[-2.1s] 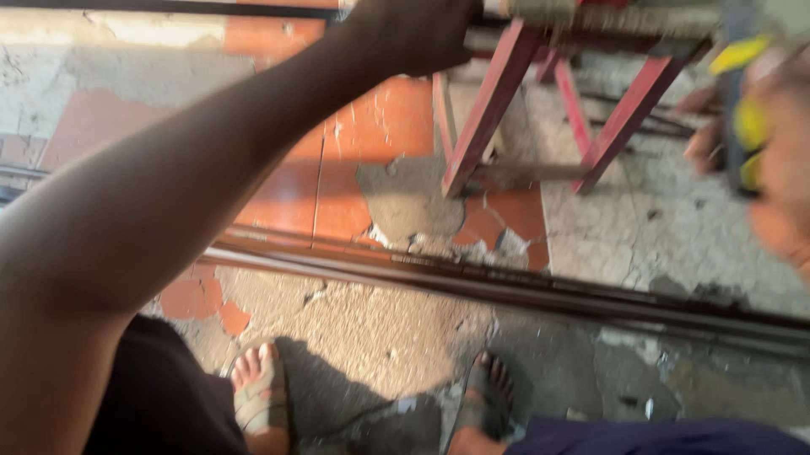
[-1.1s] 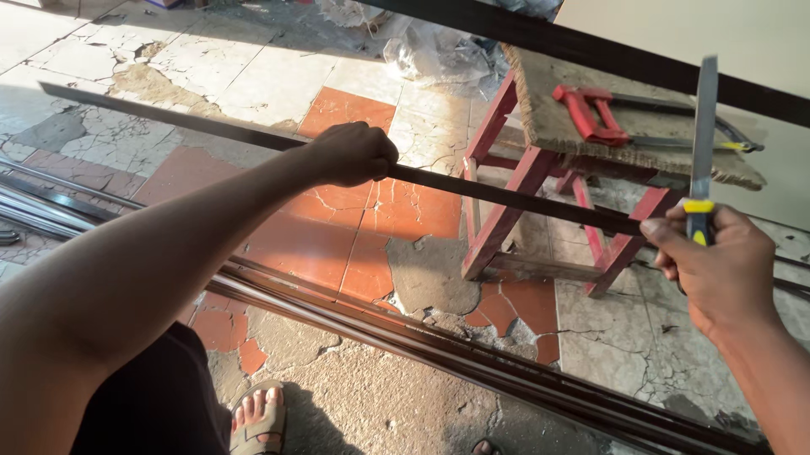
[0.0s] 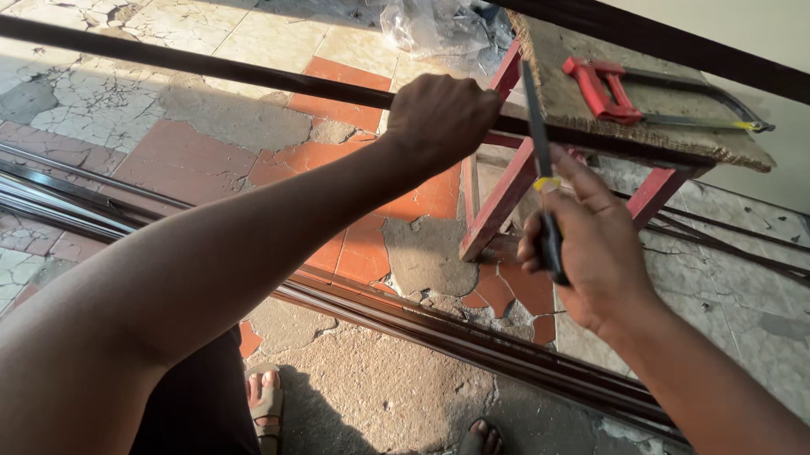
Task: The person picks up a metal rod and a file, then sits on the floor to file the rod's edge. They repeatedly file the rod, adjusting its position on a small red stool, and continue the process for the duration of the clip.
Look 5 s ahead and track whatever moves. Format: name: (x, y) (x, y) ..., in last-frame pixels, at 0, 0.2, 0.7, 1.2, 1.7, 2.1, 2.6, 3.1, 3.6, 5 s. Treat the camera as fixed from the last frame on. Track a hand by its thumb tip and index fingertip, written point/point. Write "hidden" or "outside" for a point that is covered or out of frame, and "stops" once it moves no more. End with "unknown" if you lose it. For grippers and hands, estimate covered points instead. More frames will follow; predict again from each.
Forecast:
long dark metal rod: (335, 91) (346, 90) (337, 120) (338, 123) (342, 125) (358, 120) (360, 116) (382, 78) hidden hidden
flat file with black and yellow handle: (544, 171) (529, 165) (532, 177) (552, 145) (510, 163) (534, 154) (523, 153) (522, 159) (545, 109) (552, 104)
left hand: (478, 109)/(464, 119) (478, 118)/(464, 111) (477, 128)/(457, 111) (471, 118)/(460, 108) (488, 132)/(469, 117) (479, 126)/(474, 119) (475, 121)/(474, 111) (504, 88)/(500, 56) unknown
right hand: (535, 194)/(535, 149) (521, 203)/(529, 154) (531, 201)/(534, 156) (531, 179)/(542, 132) (510, 179)/(512, 140) (518, 184)/(514, 154) (511, 172)/(511, 134) (528, 179)/(547, 127) (534, 145)/(544, 105) (533, 132)/(549, 95)

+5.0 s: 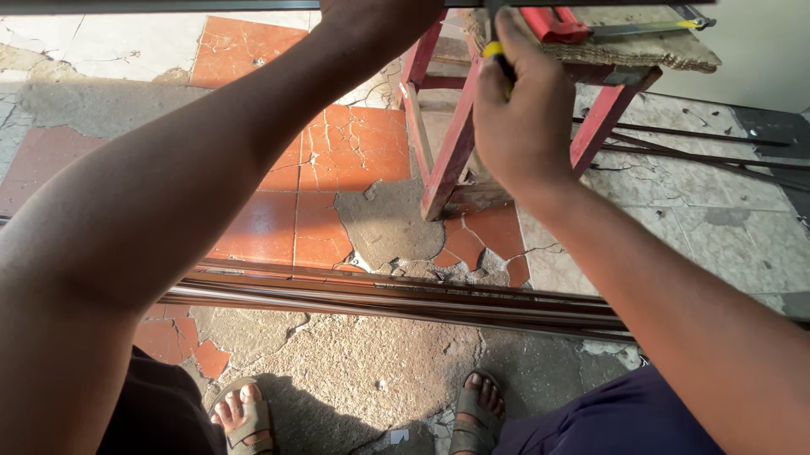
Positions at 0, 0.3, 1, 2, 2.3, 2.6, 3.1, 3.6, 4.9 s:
long dark metal rod: hidden hidden (269, 15) (280, 11) outside outside outside outside outside
flat file with black and yellow handle: (492, 32) (517, 22) (518, 47) (467, 64) (468, 62) (463, 63) (518, 27) outside (474, 65)
right hand: (476, 71)/(487, 20) (507, 76)/(514, 32) (500, 91)/(508, 42) (494, 82)/(496, 30) (498, 79)/(501, 26) (494, 74)/(498, 19) (503, 66)/(507, 16) (529, 56)/(536, 7) (501, 78)/(502, 53)

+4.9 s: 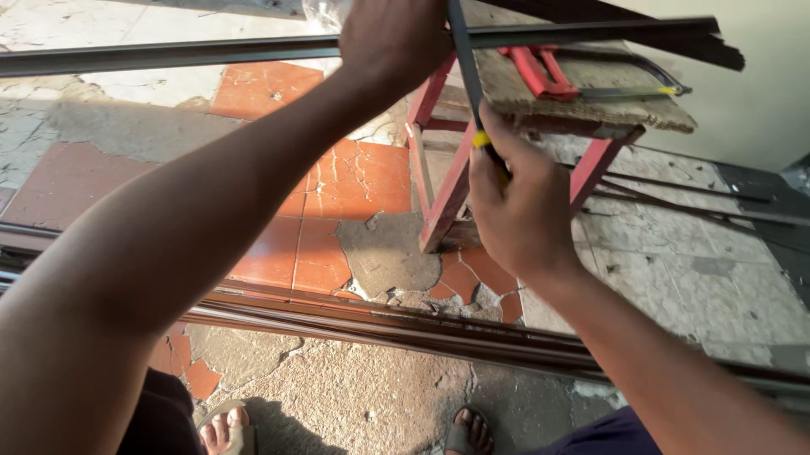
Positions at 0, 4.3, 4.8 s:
flat file with black and yellow handle: (478, 116) (505, 89) (473, 105)
right hand: (501, 128)/(502, 108) (502, 101)/(507, 75) (513, 94)/(501, 78)

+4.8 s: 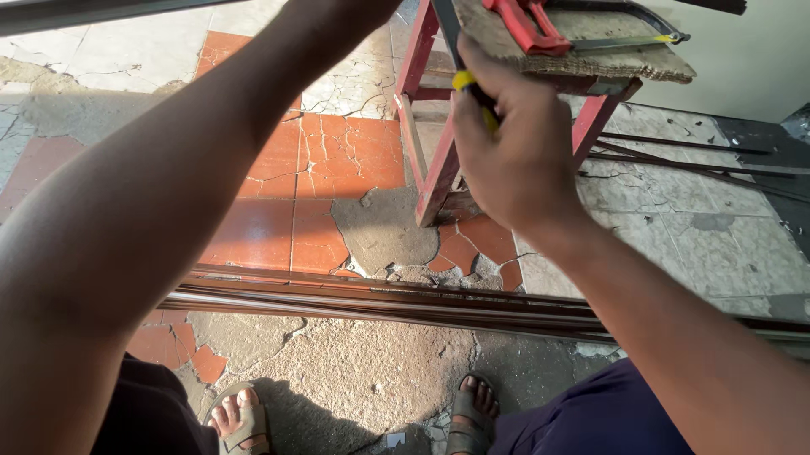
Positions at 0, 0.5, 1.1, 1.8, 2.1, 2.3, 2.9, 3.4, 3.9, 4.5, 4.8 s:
long dark metal rod: hidden outside (262, 19) (295, 12) (273, 9) (292, 8) outside (258, 0) outside (283, 4) outside
flat file with black and yellow handle: (458, 61) outside (580, 25) (537, 28) (489, 68) (545, 42) (552, 44) (491, 6) (480, 48) (477, 58) (599, 47)
right hand: (500, 45)/(486, 29) (585, 20)/outside (568, 71)/(585, 14) (527, 59)/(537, 10) (508, 118)/(509, 71) (539, 68)/(538, 23) (548, 85)/(550, 44) (491, 45)/(484, 7) (509, 97)/(499, 54) (506, 103)/(497, 59) (583, 76)/(582, 34)

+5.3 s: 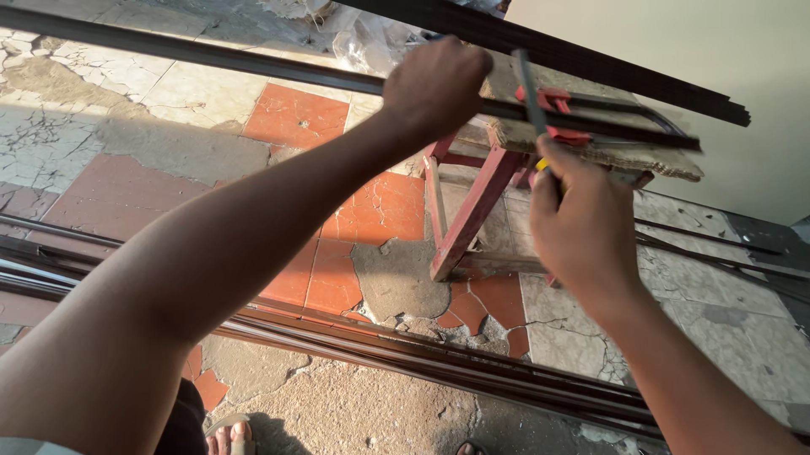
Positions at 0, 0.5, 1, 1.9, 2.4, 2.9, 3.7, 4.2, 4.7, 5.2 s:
long dark metal rod: (342, 78) (342, 66) (320, 63) (365, 98) (408, 113) (438, 125) (547, 179) (511, 192) (514, 186) (527, 189)
flat file with black and yellow handle: (542, 139) (518, 130) (530, 134) (587, 109) (593, 142) (644, 160) (493, 162) (511, 210) (525, 208) (597, 194)
left hand: (468, 80)/(466, 82) (468, 67)/(471, 63) (452, 65)/(446, 62) (484, 113)/(488, 113) (454, 121)/(452, 114) (416, 102)/(403, 101) (468, 160)/(460, 154) (460, 168)/(467, 166) (465, 158)/(465, 159) (476, 163)/(473, 168)
right hand: (538, 172)/(541, 134) (523, 170)/(525, 131) (533, 178)/(534, 138) (542, 159)/(586, 139) (565, 187)/(599, 171) (625, 185)/(651, 162) (491, 205)/(488, 171) (509, 249)/(515, 213) (521, 241)/(533, 199) (580, 237)/(593, 200)

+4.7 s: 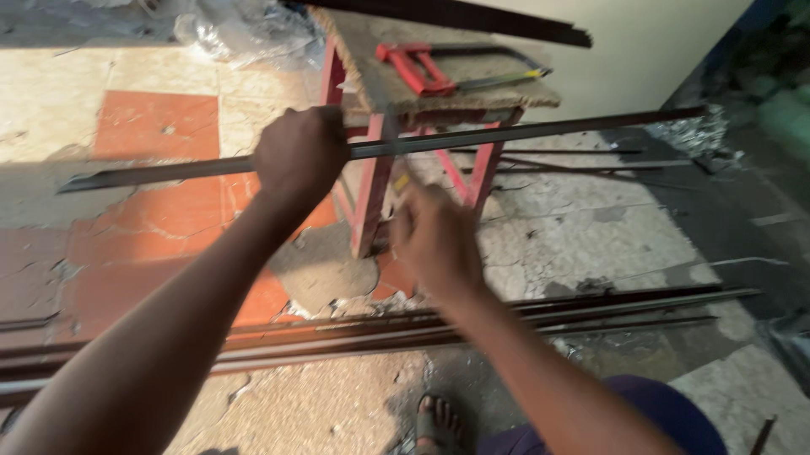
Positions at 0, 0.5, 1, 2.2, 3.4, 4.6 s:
flat file with black and yellow handle: (400, 167) (464, 137) (448, 142) (424, 140) (392, 173) (405, 158)
right hand: (404, 200)/(406, 156) (459, 181)/(463, 144) (452, 188)/(457, 147) (426, 188)/(425, 146) (404, 195)/(403, 147) (410, 203)/(411, 161)

